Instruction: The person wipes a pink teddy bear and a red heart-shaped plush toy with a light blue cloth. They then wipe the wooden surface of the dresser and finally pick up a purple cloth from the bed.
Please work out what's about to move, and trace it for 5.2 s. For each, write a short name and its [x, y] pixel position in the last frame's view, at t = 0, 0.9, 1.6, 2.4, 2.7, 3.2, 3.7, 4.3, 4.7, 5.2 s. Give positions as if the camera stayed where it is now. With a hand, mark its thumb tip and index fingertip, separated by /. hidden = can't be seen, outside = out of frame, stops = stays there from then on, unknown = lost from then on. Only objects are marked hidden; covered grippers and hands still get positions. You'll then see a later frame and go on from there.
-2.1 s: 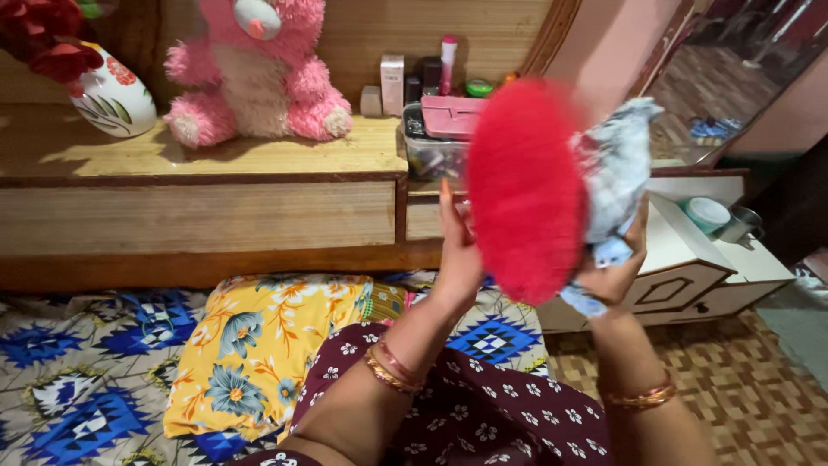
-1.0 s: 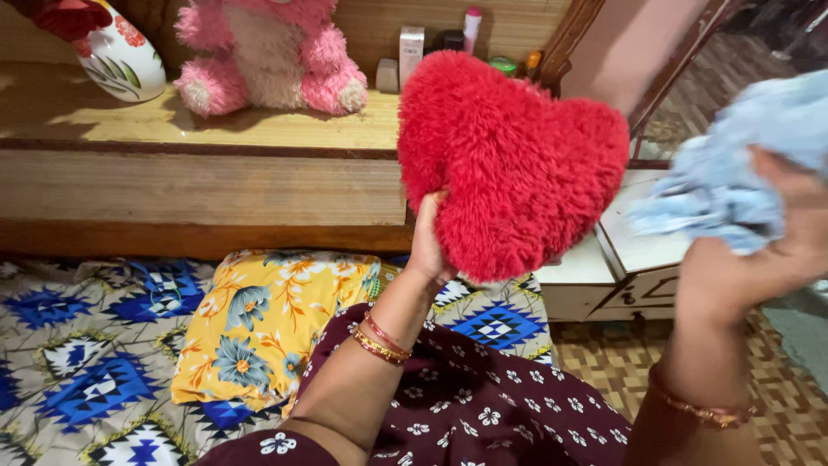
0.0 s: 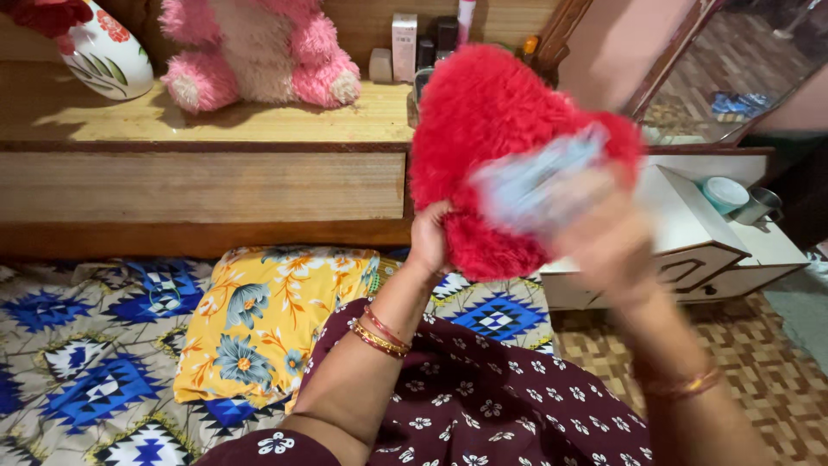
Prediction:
red heart-shaped plush: [507, 149] [522, 115] [545, 129] [485, 141] [482, 116] [502, 112] [482, 112] [514, 148] [543, 146] [542, 130]
light blue cloth: [537, 184] [510, 191] [500, 187] [631, 139] [492, 198] [503, 189] [533, 177] [630, 192] [672, 188] [495, 217]
left hand: [451, 203]/[471, 196] [471, 203]/[490, 193] [461, 211]/[470, 197] [429, 190]/[448, 168] [429, 194]/[464, 168] [439, 202]/[465, 184] [452, 192]/[464, 178] [452, 196]/[469, 165] [515, 225]/[511, 188] [488, 215]/[488, 184]
right hand: [559, 218]/[557, 204] [512, 251]/[520, 228] [497, 243]/[493, 227] [603, 199]/[641, 155] [491, 253]/[496, 233] [501, 262]/[495, 239] [528, 246]/[537, 218] [597, 198]/[641, 170] [622, 207]/[672, 189] [510, 236]/[516, 224]

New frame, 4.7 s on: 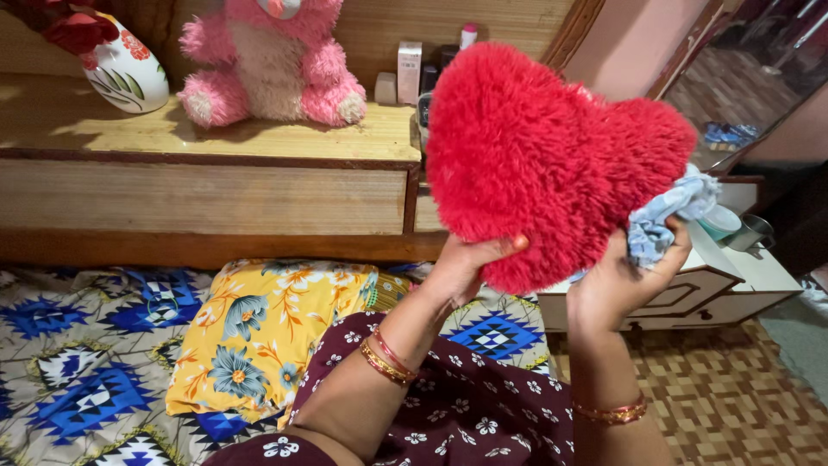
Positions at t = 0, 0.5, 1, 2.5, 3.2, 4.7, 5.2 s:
red heart-shaped plush: [543, 168] [542, 154] [492, 143] [510, 143] [534, 133] [573, 185] [542, 141]
light blue cloth: [666, 214] [495, 234] [622, 225] [522, 243] [527, 225] [683, 260] [511, 216]
left hand: [515, 244]/[512, 208] [488, 233]/[490, 203] [458, 220]/[469, 193] [472, 216]/[497, 211] [506, 233]/[511, 205] [514, 256]/[519, 229] [497, 229]/[505, 203]
right hand: [619, 230]/[666, 215] [509, 254]/[516, 242] [602, 266]/[631, 255] [506, 282]/[502, 264] [511, 263]/[515, 252] [647, 234]/[677, 198] [509, 266]/[503, 250]

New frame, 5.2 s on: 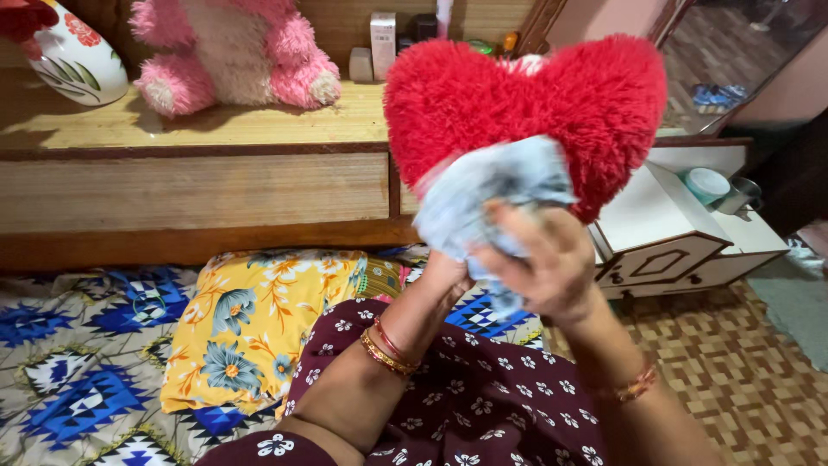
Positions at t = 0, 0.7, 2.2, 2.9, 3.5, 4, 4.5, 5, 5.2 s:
red heart-shaped plush: [524, 116] [531, 127] [495, 140] [523, 159] [539, 108] [504, 135] [532, 153] [496, 133] [522, 166]
light blue cloth: [494, 197] [490, 215] [665, 151] [729, 119] [582, 200] [730, 163] [692, 150] [557, 235] [643, 161]
left hand: [482, 210]/[490, 183] [494, 216]/[493, 185] [479, 213]/[456, 172] [487, 222]/[477, 187] [510, 222]/[511, 172] [466, 212]/[460, 178] [496, 242]/[500, 206] [492, 219]/[485, 185] [521, 243]/[510, 189]
right hand: [495, 248]/[487, 233] [485, 253]/[486, 238] [611, 204]/[655, 179] [723, 120]/[774, 101] [550, 216]/[563, 207] [715, 152]/[776, 158] [676, 149]/[697, 165] [530, 254]/[572, 240] [613, 184]/[633, 174]

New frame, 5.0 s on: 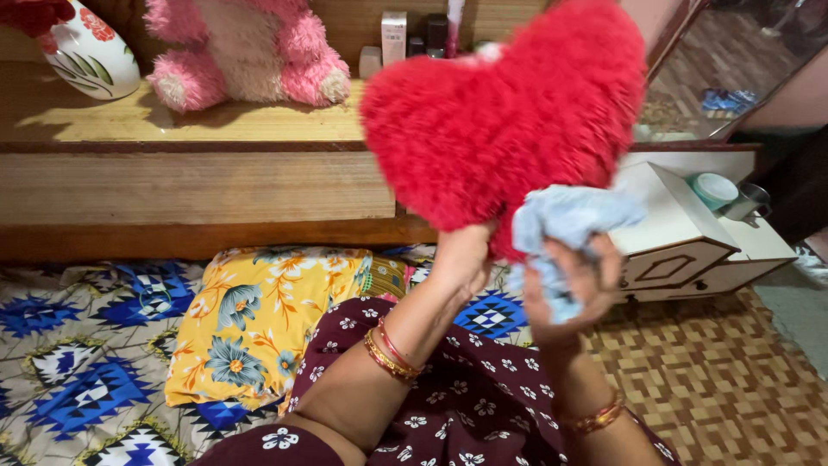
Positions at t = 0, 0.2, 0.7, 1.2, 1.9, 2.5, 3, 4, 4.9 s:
red heart-shaped plush: [507, 129] [533, 163] [538, 152] [523, 127] [568, 163] [539, 138] [521, 167] [541, 164] [542, 131]
light blue cloth: [567, 233] [657, 160] [575, 195] [596, 216] [671, 243] [529, 210] [619, 170] [661, 169] [550, 168]
left hand: [501, 216]/[494, 183] [530, 241]/[520, 186] [527, 239]/[519, 195] [509, 205]/[496, 170] [499, 238]/[512, 198] [513, 227]/[517, 202] [514, 241]/[508, 200] [510, 233]/[515, 203] [505, 226]/[506, 204]
right hand: [539, 251]/[582, 238] [625, 183]/[647, 173] [551, 230]/[564, 199] [588, 228]/[635, 212] [637, 214]/[649, 183] [505, 258]/[515, 231] [585, 206]/[610, 192] [626, 215]/[646, 187] [521, 218]/[520, 184]

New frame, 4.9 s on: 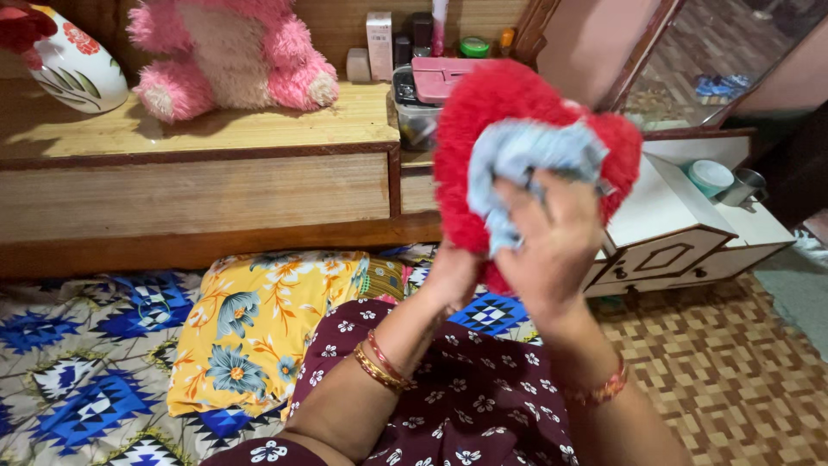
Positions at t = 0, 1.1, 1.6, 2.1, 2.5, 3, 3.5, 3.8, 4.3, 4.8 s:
red heart-shaped plush: [524, 129] [438, 169] [270, 186] [255, 100] [268, 79] [272, 67] [228, 67] [217, 66] [222, 71] [226, 75]
light blue cloth: [530, 166] [500, 180] [360, 219] [328, 186] [336, 147] [343, 134] [304, 126] [289, 115] [327, 95] [306, 119]
left hand: [491, 225]/[491, 203] [432, 235]/[434, 210] [268, 247]/[268, 226] [232, 163]/[181, 151] [249, 132]/[206, 120] [241, 121]/[154, 82] [214, 116]/[141, 105] [206, 114]/[128, 107] [217, 132]/[156, 137] [194, 111]/[139, 95]
right hand: [504, 217]/[501, 183] [493, 221]/[499, 195] [342, 205]/[335, 202] [322, 153]/[323, 139] [327, 119]/[337, 117] [329, 105]/[336, 92] [290, 107]/[296, 80] [275, 102]/[283, 70] [329, 72]/[344, 76] [295, 91]/[315, 76]

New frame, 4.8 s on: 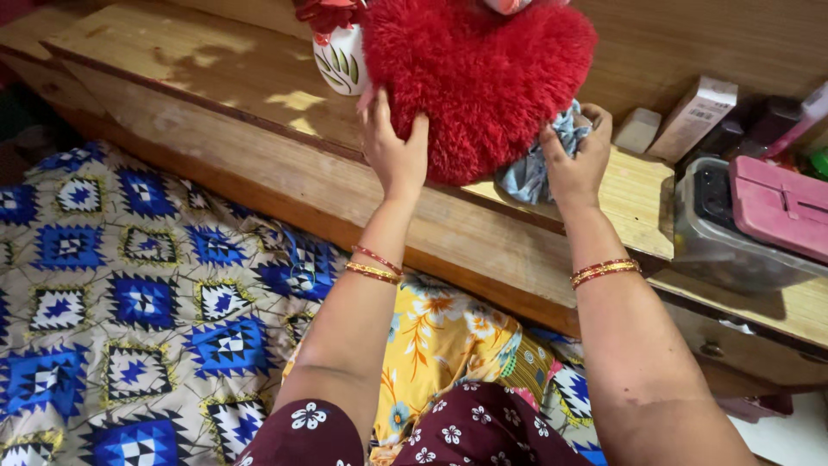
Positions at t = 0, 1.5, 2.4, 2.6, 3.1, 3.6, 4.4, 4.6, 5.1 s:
red heart-shaped plush: [475, 80] [497, 94] [498, 91] [503, 90] [500, 93] [495, 131] stops
light blue cloth: [541, 158] [565, 159] [553, 167] [589, 142] [597, 123] [626, 145] [400, 212] [381, 199] [423, 174]
left hand: [424, 112]/[380, 81] [435, 129]/[393, 101] [428, 122]/[392, 100] [431, 126]/[390, 96] [409, 117]/[386, 99] [390, 116]/[357, 102] [407, 229]/[379, 220] [409, 210]/[345, 202] [434, 168]/[380, 160]
right hand: [548, 124]/[579, 109] [565, 122]/[608, 107] [555, 135]/[578, 109] [590, 125]/[625, 111] [561, 123]/[606, 105] [631, 145]/[677, 139] [587, 182]/[596, 172] [587, 177]/[602, 180] [598, 161]/[600, 164]

